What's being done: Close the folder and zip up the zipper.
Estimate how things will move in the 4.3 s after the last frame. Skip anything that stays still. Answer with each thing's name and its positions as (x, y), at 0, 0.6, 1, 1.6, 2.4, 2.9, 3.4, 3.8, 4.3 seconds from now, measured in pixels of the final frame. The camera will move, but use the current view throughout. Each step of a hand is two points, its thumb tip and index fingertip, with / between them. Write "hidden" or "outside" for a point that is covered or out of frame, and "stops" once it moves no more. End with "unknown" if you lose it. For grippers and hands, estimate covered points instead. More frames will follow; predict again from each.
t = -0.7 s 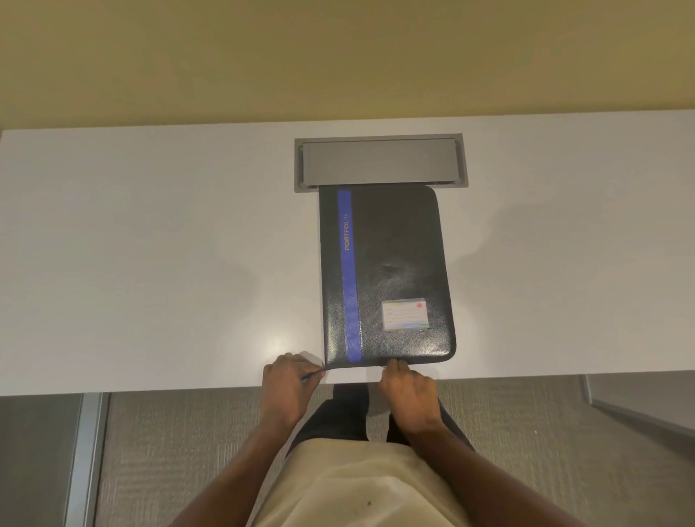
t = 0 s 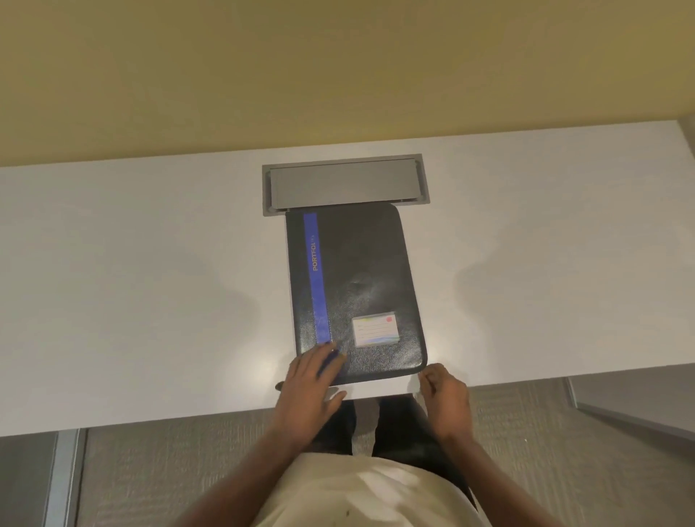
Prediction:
black zippered portfolio folder with blue stripe: (353, 291) (351, 294) (351, 294) (352, 295) (353, 292) (355, 292) (354, 292) (360, 291) (367, 288)
left hand: (343, 393)/(342, 354) (409, 381)/(422, 325) (406, 382)/(420, 327) (403, 385)/(417, 330) (370, 228)/(356, 197) (362, 214)/(351, 197) (366, 213)/(352, 197) (371, 212)/(360, 195) (376, 213)/(372, 203)
right hand: (426, 378)/(423, 384) (420, 379)/(420, 378) (434, 341)/(433, 341) (419, 279)/(420, 281) (414, 272)/(411, 265) (417, 264)/(413, 258) (423, 272)/(419, 272) (413, 229)/(412, 227) (402, 197)/(399, 199)

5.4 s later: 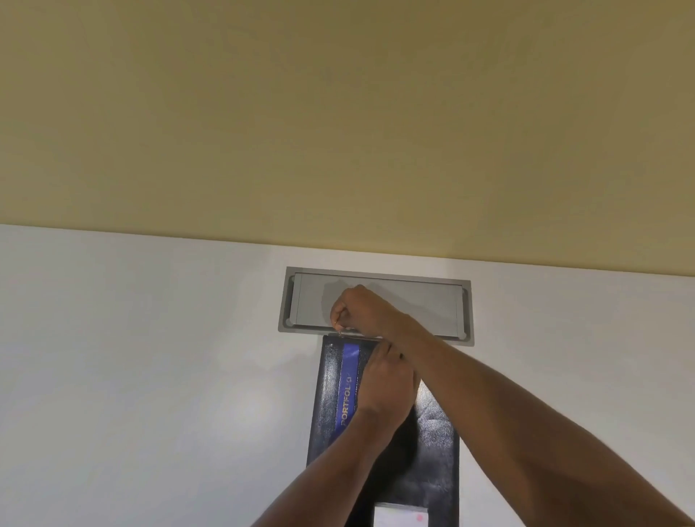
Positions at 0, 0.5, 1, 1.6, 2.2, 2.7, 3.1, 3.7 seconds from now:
black zippered portfolio folder with blue stripe: (383, 443) (383, 458) (382, 475) (385, 477) (383, 479) (340, 424) (319, 376) (316, 372)
right hand: (350, 325)/(345, 332) (343, 325)/(339, 311) (393, 364)/(413, 334) (423, 494)/(461, 451) (431, 477)/(439, 464) (395, 416)/(398, 404) (373, 368)/(373, 362) (360, 370)/(376, 362)

